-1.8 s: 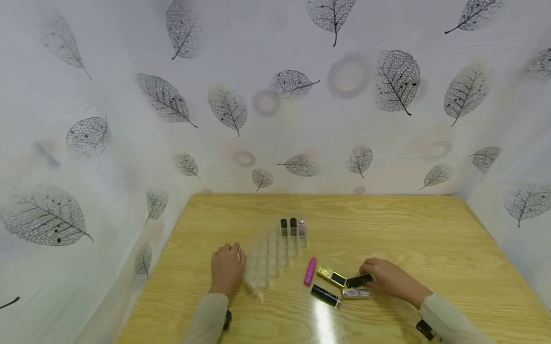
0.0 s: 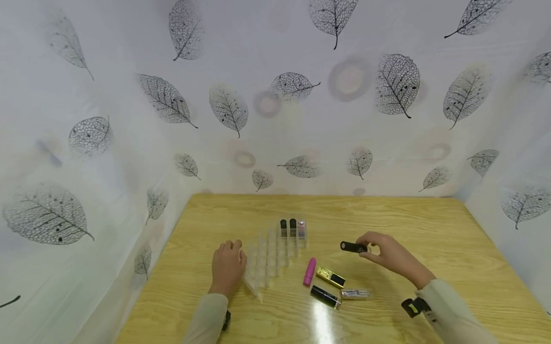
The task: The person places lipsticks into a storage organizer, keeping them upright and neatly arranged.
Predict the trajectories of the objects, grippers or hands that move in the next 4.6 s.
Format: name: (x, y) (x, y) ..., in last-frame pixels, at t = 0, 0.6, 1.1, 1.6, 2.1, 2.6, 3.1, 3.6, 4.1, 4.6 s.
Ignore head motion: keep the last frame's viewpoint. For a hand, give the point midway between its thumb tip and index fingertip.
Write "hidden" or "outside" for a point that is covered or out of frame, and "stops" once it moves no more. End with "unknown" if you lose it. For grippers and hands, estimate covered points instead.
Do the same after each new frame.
black lipstick with clear tip: (354, 247) (350, 236) (355, 226) (352, 225) (343, 231) (330, 238) (326, 240) (329, 243) (330, 246) (330, 240)
left hand: (241, 248) (241, 248) (240, 249) (240, 249) (288, 238) (324, 235) (325, 237) (321, 249) (328, 255) (330, 251)
right hand: (358, 252) (354, 241) (355, 233) (352, 232) (342, 238) (329, 246) (326, 248) (337, 239) (330, 237) (329, 236)

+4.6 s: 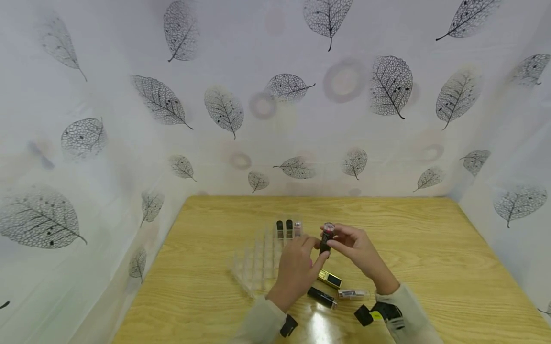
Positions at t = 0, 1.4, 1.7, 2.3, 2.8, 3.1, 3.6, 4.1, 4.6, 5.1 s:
black lipstick with clear tip: (326, 240) (327, 239) (329, 239) (325, 238) (316, 230) (305, 224) (279, 216) (269, 217) (269, 220) (270, 225)
left hand: (326, 251) (298, 251) (266, 247) (234, 254) stops
right hand: (325, 236) (325, 234) (326, 235) (323, 234) (313, 228) (302, 222) (276, 213) (265, 214) (264, 219) (267, 224)

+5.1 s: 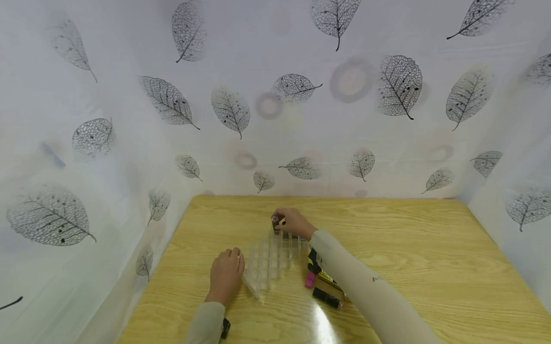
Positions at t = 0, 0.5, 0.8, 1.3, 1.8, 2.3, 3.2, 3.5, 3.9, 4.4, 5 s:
silver lipstick with clear cap: (356, 295) (356, 295) (356, 295) (356, 295) (356, 295) (356, 295) (354, 295) (353, 295) (353, 295) (350, 277) (344, 237)
right hand: (273, 225) (272, 223) (273, 221) (281, 219) (301, 231) (335, 270) (350, 298) (350, 298) (350, 298) (348, 281) (341, 238)

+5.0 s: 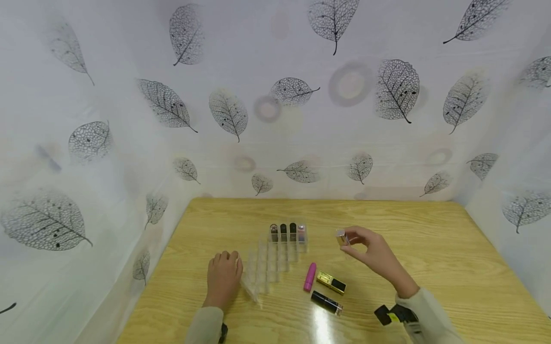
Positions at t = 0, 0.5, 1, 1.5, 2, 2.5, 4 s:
silver lipstick with clear cap: (343, 240) (345, 232) (342, 236) (335, 241) (337, 241) (328, 255) (330, 245)
left hand: (238, 259) (239, 259) (264, 242) (334, 255) (323, 249) (325, 243) (334, 235)
right hand: (340, 242) (342, 232) (340, 237) (333, 241) (334, 242) (328, 250) (326, 250)

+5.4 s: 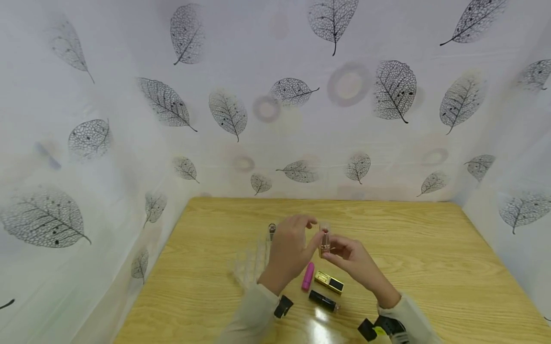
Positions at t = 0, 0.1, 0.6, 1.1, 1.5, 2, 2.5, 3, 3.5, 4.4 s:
silver lipstick with clear cap: (325, 240) (324, 239) (323, 232) (311, 225) (305, 226) (302, 230) (300, 236) (300, 240) stops
left hand: (319, 229) (310, 229) (243, 242) (233, 253) (237, 257) stops
right hand: (321, 249) (321, 249) (318, 240) (307, 233) (301, 232) (299, 233) (298, 234) (299, 235) (313, 237) (333, 279)

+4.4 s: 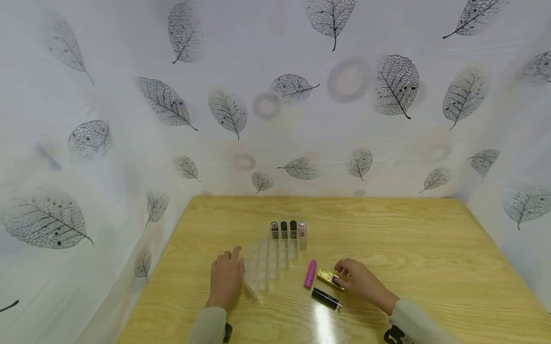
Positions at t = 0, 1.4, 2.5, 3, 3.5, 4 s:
gold and black square lipstick: (331, 279) (333, 277) (329, 236) (330, 229) (333, 232) (329, 239)
left hand: (241, 254) (242, 254) (242, 254) (242, 254) (273, 232) (329, 229)
right hand: (335, 277) (333, 282) (330, 236) (333, 228) (334, 234) (332, 241)

